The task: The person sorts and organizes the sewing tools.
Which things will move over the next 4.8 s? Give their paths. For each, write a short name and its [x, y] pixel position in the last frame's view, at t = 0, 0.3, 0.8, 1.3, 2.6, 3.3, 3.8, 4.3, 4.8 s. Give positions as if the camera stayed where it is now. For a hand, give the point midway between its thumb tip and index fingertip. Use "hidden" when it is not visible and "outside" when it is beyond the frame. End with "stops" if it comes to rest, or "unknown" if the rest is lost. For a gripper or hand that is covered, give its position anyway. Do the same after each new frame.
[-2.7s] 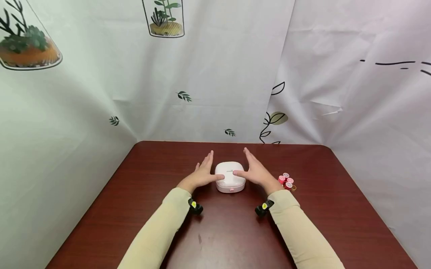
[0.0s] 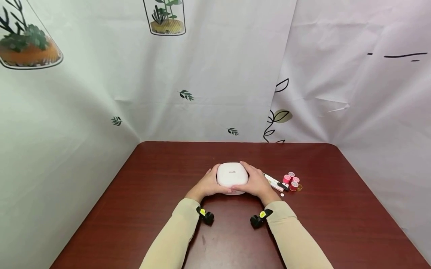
right hand: [233, 175] [233, 175] [235, 175] [234, 175] [240, 150] [241, 144] [242, 145] [242, 147] [242, 159]

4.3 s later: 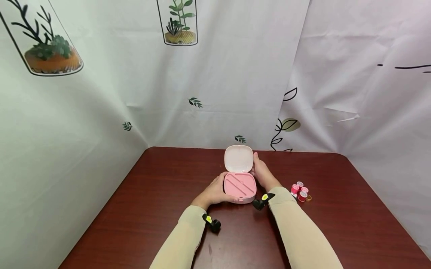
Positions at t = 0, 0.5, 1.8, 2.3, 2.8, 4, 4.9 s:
pink insert tray: [240, 185] [240, 185] [240, 185] [239, 185] [240, 185] [244, 187] [234, 177]
left hand: [232, 188] [232, 188] [232, 187] [228, 181] [232, 181] [240, 191] [228, 181]
right hand: [249, 155] [250, 167] [242, 190] stops

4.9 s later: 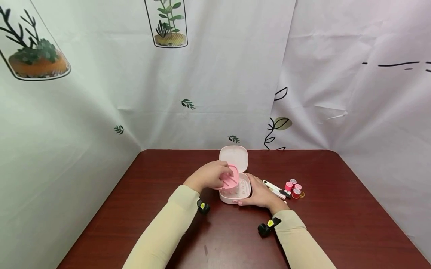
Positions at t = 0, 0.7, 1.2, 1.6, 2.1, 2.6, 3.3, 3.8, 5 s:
pink insert tray: [228, 177] [210, 175] [205, 179] [205, 181] [205, 181] [201, 179] [202, 171] stops
left hand: [223, 181] [205, 179] [200, 184] [200, 187] [203, 182] [206, 187] [206, 179] [209, 174] [230, 189]

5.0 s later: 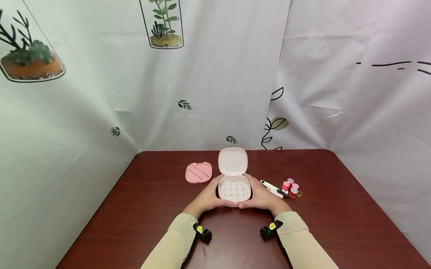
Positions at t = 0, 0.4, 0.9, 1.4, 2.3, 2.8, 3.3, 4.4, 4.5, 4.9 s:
bright pink thread spool: [286, 186] [286, 186] [286, 186] [286, 186] [282, 180] [266, 177] [254, 177] [234, 188] stops
right hand: [237, 190] [261, 175] [284, 179] [284, 185] [281, 181] [265, 177] [251, 177] [231, 189] stops

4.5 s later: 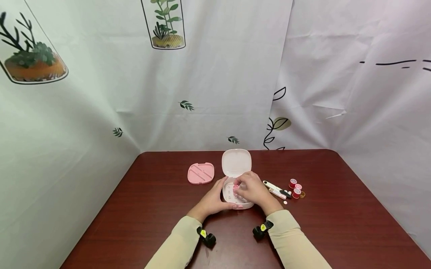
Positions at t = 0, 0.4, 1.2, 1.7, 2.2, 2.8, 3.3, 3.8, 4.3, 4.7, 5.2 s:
dark red thread spool: [292, 184] [292, 184] [292, 184] [292, 184] [292, 184] [292, 184] [293, 183] [293, 183] [294, 183] [294, 182] [284, 176]
right hand: [233, 191] [233, 191] [233, 191] [233, 192] [232, 190] [259, 173] [284, 173] [290, 179] [291, 182] [291, 182] [281, 175]

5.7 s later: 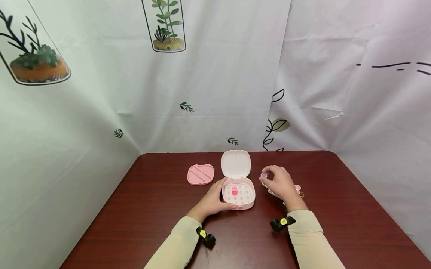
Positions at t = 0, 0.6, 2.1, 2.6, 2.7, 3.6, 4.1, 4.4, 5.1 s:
dark red thread spool: [263, 177] [251, 181] [241, 190] stops
right hand: [261, 177] [248, 182] [237, 191] [237, 192] [237, 192] [277, 174] [297, 181] [298, 186] [296, 188]

